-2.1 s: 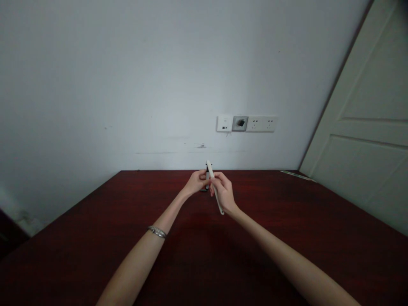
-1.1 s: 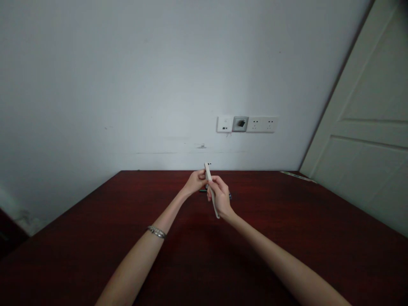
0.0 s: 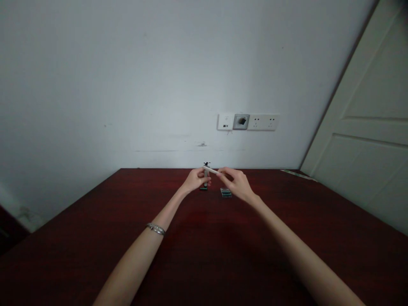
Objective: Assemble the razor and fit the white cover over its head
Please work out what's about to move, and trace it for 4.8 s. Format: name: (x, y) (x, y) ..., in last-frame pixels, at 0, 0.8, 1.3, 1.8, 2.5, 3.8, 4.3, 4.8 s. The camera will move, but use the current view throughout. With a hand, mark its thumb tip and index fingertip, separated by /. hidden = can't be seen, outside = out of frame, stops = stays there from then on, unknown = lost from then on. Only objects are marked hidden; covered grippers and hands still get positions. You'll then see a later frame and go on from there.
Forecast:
white toothbrush: (224, 176) (228, 175) (226, 175) (231, 173) (228, 174) (236, 172) (229, 175) (230, 174)
right hand: (218, 175)/(216, 175) (221, 174)/(220, 175) (219, 175)/(219, 175) (224, 173)/(223, 174) (220, 173)/(220, 174) (228, 169)/(228, 171) (222, 170)/(227, 180) (222, 172)/(223, 178)

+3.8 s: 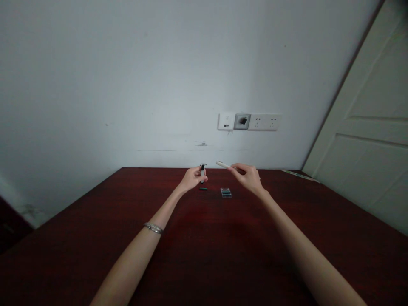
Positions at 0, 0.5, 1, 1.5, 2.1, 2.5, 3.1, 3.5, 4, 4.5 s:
silver and black razor handle: (203, 173) (206, 175) (207, 176) (207, 176) (206, 175) (207, 178) (208, 177) (206, 177) (206, 175) (210, 177)
white toothbrush: (237, 171) (230, 174) (231, 173) (231, 173) (235, 173) (229, 174) (231, 174) (229, 174) (235, 172) (234, 169)
left hand: (208, 178)/(206, 176) (209, 179)/(209, 178) (209, 181)/(209, 180) (210, 180)/(210, 179) (208, 179)/(209, 179) (210, 180)/(210, 180) (209, 179)/(210, 179) (208, 179)/(209, 179) (212, 181)/(209, 178) (216, 184)/(212, 180)
right hand: (229, 169)/(229, 170) (222, 169)/(227, 179) (222, 171)/(224, 177) (223, 171)/(222, 176) (226, 170)/(227, 176) (222, 171)/(223, 178) (223, 171)/(224, 177) (222, 171)/(224, 178) (226, 168)/(227, 172) (225, 168)/(228, 171)

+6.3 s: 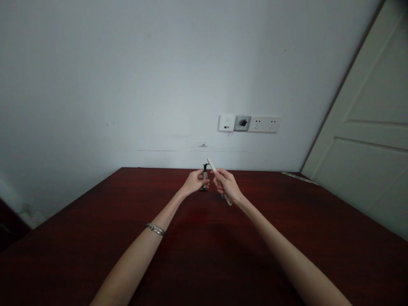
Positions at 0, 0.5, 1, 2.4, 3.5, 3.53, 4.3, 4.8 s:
white toothbrush: (219, 181) (218, 183) (216, 185) (215, 186) (233, 178) (233, 178) (234, 174) (235, 174)
left hand: (211, 181)/(210, 176) (211, 181)/(210, 176) (210, 181)/(209, 176) (210, 181)/(208, 178) (210, 183)/(210, 182) (210, 183)/(210, 182) (211, 185)/(209, 183) (214, 188)/(211, 185)
right hand: (214, 172)/(212, 173) (212, 174)/(210, 176) (212, 175)/(210, 177) (209, 177)/(207, 180) (223, 176)/(225, 181) (222, 176)/(224, 181) (222, 172)/(225, 177) (223, 172)/(226, 177)

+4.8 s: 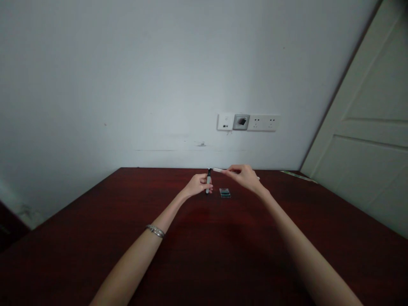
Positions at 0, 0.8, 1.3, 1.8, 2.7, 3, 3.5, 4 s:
white toothbrush: (235, 173) (240, 174) (226, 183) (225, 178) (228, 178) (225, 175) (225, 176) (219, 182)
right hand: (223, 172)/(225, 176) (230, 168)/(233, 175) (220, 167)/(220, 178) (219, 167)/(220, 178) (222, 167)/(223, 178) (219, 167)/(220, 177) (217, 170)/(219, 179) (213, 179)/(212, 181)

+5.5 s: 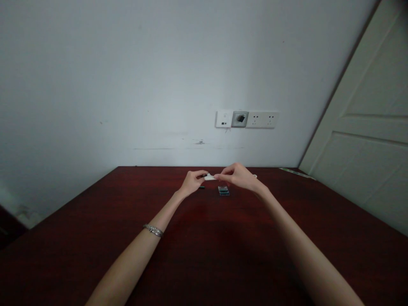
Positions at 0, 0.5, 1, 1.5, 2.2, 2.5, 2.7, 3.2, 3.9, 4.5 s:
white toothbrush: (229, 177) (235, 175) (234, 174) (231, 175) (237, 167) (232, 169) stops
left hand: (206, 178)/(211, 176) (205, 178)/(209, 176) (205, 177)/(208, 174) (204, 178)/(209, 175) (212, 182)/(209, 179) (216, 185)/(212, 182) (217, 186)/(213, 182) (217, 185)/(212, 181) (213, 184)/(210, 182) (212, 184)/(209, 182)
right hand: (217, 177)/(222, 184) (223, 174)/(228, 181) (223, 173)/(227, 180) (220, 175)/(225, 182) (224, 166)/(228, 169) (218, 167)/(221, 170) (221, 166)/(224, 170) (221, 166)/(224, 170) (222, 166)/(226, 174) (222, 169)/(224, 176)

